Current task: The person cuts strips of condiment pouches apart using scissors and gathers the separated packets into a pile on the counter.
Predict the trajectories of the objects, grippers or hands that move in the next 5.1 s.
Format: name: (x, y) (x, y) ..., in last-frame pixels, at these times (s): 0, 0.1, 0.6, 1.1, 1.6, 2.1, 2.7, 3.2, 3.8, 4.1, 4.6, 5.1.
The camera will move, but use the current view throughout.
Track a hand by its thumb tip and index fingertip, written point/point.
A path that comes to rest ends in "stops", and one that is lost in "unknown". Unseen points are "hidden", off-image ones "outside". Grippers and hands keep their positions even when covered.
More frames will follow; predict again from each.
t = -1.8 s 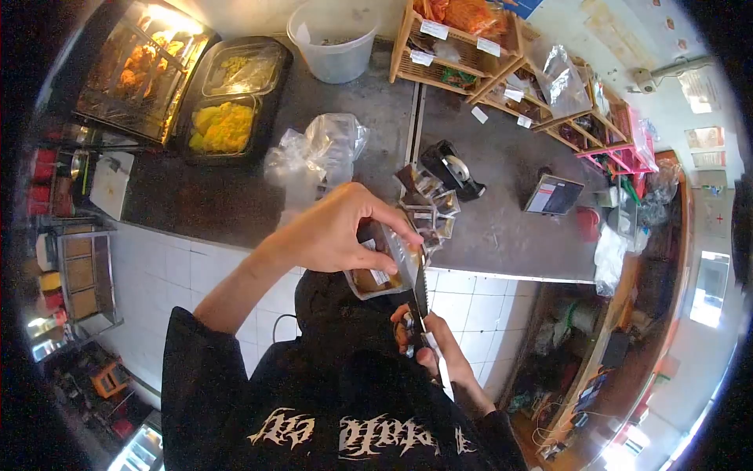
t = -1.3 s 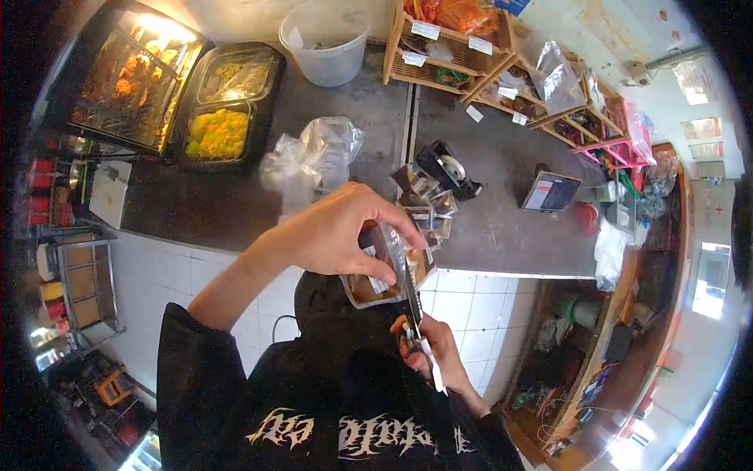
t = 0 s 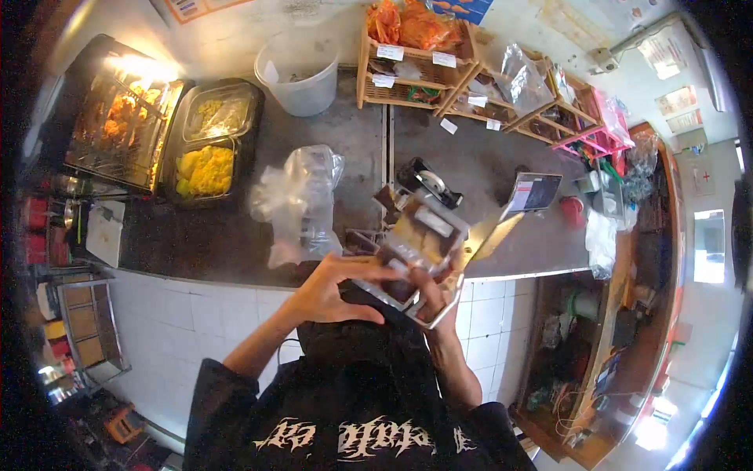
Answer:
metal kitchen scissors: (461, 261) (440, 270) (401, 327) (396, 323) (399, 316) (404, 297) (448, 301) (435, 305) (415, 299) (404, 292) (406, 287) (403, 310)
strip of brown sauce pouches: (414, 253) (397, 266) (354, 261) (360, 269) (370, 275) (385, 277) hidden hidden hidden hidden hidden hidden
strip of brown sauce pouches: hidden hidden hidden hidden hidden hidden hidden (302, 221) (273, 195) (246, 149) (339, 250) (353, 294)
left hand: (381, 319)/(395, 283) (375, 304)/(384, 273) (357, 270)/(361, 244) (365, 286)/(382, 256) (376, 304)/(390, 274) (389, 297)/(414, 273) (304, 236)/(303, 234) (308, 226)/(303, 225) (247, 178)/(249, 183) (253, 174)/(251, 151) (334, 279)/(345, 237) (356, 293)/(360, 277)
right hand: (412, 273)/(430, 246) (391, 290)/(403, 266) (394, 358)/(389, 324) (388, 353)/(379, 330) (393, 347)/(382, 325) (402, 322)/(387, 310) (455, 307)/(431, 303) (429, 321)/(419, 310) (395, 318)/(397, 297) (387, 318)/(387, 296) (366, 292)/(390, 265) (365, 331)/(380, 303)

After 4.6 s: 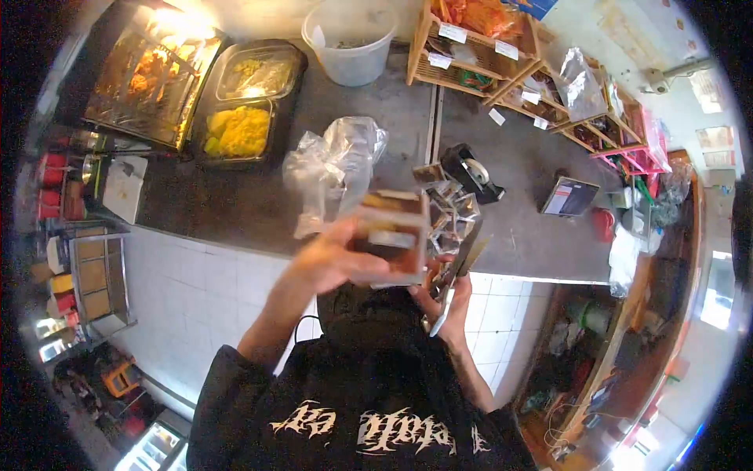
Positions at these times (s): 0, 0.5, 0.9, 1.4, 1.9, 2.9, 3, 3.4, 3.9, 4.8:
metal kitchen scissors: (452, 283) (445, 306) (443, 333) (434, 337) (437, 334) (485, 270) (478, 280) (480, 306) (425, 285) (451, 283)
strip of brown sauce pouches: (391, 235) (396, 284) (398, 267) (405, 287) (414, 299) (432, 276) (421, 288) (396, 235) (329, 214) (377, 249)
left hand: (383, 268)/(398, 222) (401, 283)/(408, 267) (405, 278)/(419, 236) (407, 306)/(438, 267) (415, 334)/(448, 297) (414, 265)/(427, 253) (419, 282)/(427, 272) (396, 227)/(404, 217) (330, 204)/(336, 190) (379, 250)/(390, 224)
right hand: (411, 283)/(438, 256) (403, 323)/(422, 295) (444, 364)/(423, 328) (443, 374)/(413, 343) (442, 374)/(410, 343) (441, 280)/(457, 260) (438, 291)/(450, 271) (461, 323)/(462, 296) (429, 294)/(427, 283) (443, 286)/(434, 268)

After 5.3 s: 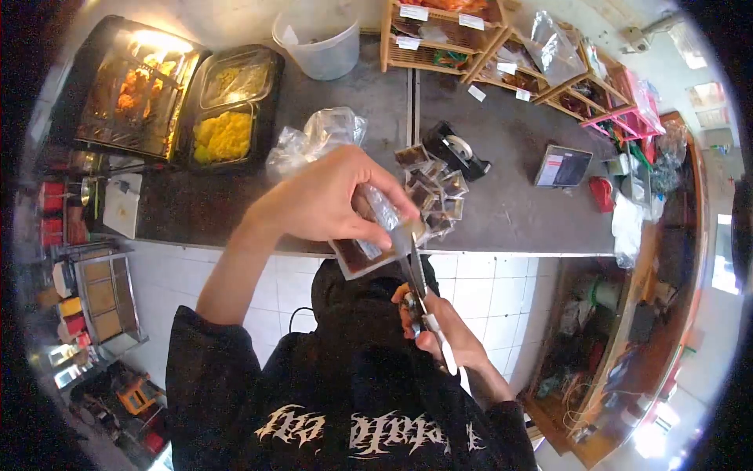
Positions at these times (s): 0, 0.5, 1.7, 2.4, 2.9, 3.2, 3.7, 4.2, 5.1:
metal kitchen scissors: (424, 309) (419, 302) (512, 219) (428, 298) (408, 298) (412, 292) (411, 286) (418, 266) (446, 261)
strip of brown sauce pouches: (372, 235) (383, 255) (442, 204) (384, 214) (373, 229) (382, 239) (390, 248) (407, 248) (407, 240)
left hand: (383, 249)/(411, 215) (395, 274)/(423, 243) (411, 278)/(435, 226) (387, 227)/(398, 192) (380, 255)/(420, 213) (388, 269)/(434, 225) (392, 284)/(427, 238) (401, 278)/(446, 233) (399, 243)/(403, 231)
right hand: (422, 343)/(398, 301) (418, 346)/(394, 307) (452, 216)/(475, 197) (418, 332)/(411, 292) (402, 340)/(389, 305) (399, 336)/(382, 302) (403, 330)/(385, 301) (405, 310)/(387, 278) (412, 261)/(432, 240)

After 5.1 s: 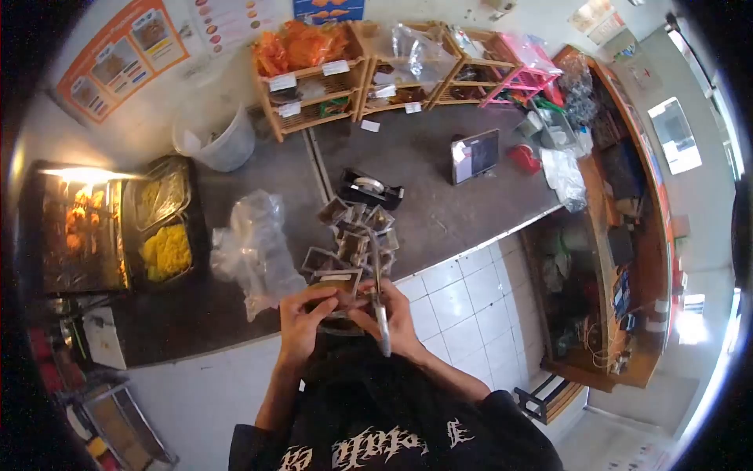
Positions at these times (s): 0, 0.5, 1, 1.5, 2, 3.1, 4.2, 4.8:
metal kitchen scissors: (379, 300) (360, 339) (351, 338) (355, 339) (353, 328) (404, 319) (381, 309) (365, 295)
strip of brown sauce pouches: (339, 297) (300, 280) (305, 293) (315, 309) (314, 316) hidden hidden hidden
strip of brown sauce pouches: hidden hidden hidden hidden hidden hidden (245, 262) (221, 282)
clear plastic bag: (254, 250) (254, 250) (254, 250) (254, 250) (254, 250) (254, 250) (245, 254) (240, 258)
left hand: (334, 302)/(333, 290) (307, 302)/(316, 266) (312, 325)/(325, 286) (328, 343)/(339, 308) (330, 342)/(350, 313) (259, 255)/(259, 259) (236, 258)/(232, 260) (203, 262)/(201, 269)
right hand: (350, 313)/(359, 288) (362, 376)/(347, 341) (353, 379)/(346, 353) (347, 378)/(338, 350) (357, 363)/(345, 357) (393, 335)/(393, 324) (364, 333)/(370, 315) (353, 328)/(354, 312)

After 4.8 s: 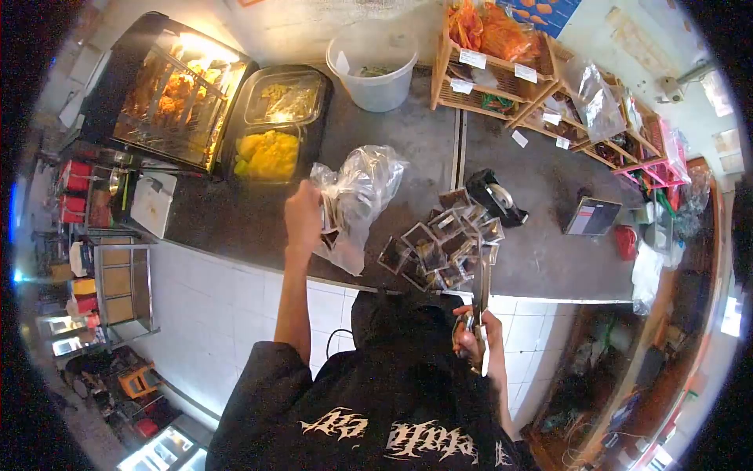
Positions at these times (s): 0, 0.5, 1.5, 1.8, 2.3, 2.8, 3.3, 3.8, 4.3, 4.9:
metal kitchen scissors: (480, 309) (425, 250) (454, 357) (456, 362) (455, 366) (466, 358) (546, 339) (498, 315) (470, 362) (476, 369)
strip of brown sauce pouches: (327, 217) (345, 248) (398, 297) (421, 318) (426, 336) (441, 345) (513, 282) (457, 316) (440, 302) (458, 316)
left hand: (318, 189)/(311, 194) (306, 246)/(285, 238) (406, 311)/(421, 284) (428, 336)/(451, 309) (432, 358)/(459, 332) (453, 362)/(477, 342) (492, 336)/(528, 303) (449, 311)/(455, 303) (443, 313)/(458, 291) (456, 330)/(483, 304)
right hand: (458, 335)/(457, 316) (390, 253)/(394, 237) (451, 392)/(437, 349) (451, 399)/(437, 360) (453, 404)/(433, 368) (469, 397)/(431, 365) (529, 355)/(519, 310) (462, 324)/(479, 303) (461, 392)/(451, 361) (471, 403)/(453, 369)

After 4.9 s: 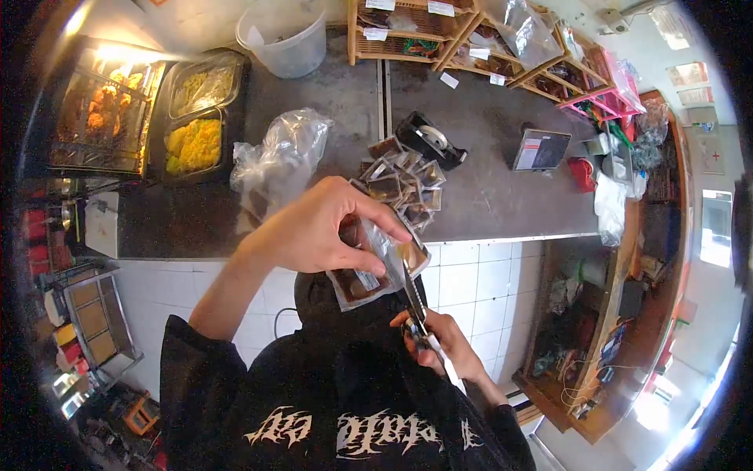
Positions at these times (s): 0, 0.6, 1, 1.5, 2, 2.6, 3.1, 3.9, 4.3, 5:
metal kitchen scissors: (420, 320) (419, 322) (416, 314) (404, 289) (481, 214) (419, 300) (408, 310) (397, 288) (404, 276) (417, 252)
strip of brown sauce pouches: (376, 259) (378, 263) (379, 281) (377, 274) (403, 214) (353, 237) (361, 252) (370, 247) (374, 234) (369, 233)
left hand: (377, 276)/(404, 240) (380, 279)/(405, 244) (391, 296)/(413, 267) (389, 295)/(414, 260) (382, 294)/(402, 243) (358, 243)/(358, 221) (367, 268)/(385, 232) (379, 280)/(394, 242) (386, 265)/(405, 223) (367, 255)/(370, 236)
right hand: (418, 362)/(397, 324) (410, 364)/(400, 331) (421, 353)/(389, 324) (403, 329)/(387, 313) (428, 213)/(443, 200) (416, 346)/(405, 296) (402, 348)/(386, 313) (397, 321)/(376, 307) (400, 312)/(384, 294) (376, 272)/(391, 231)

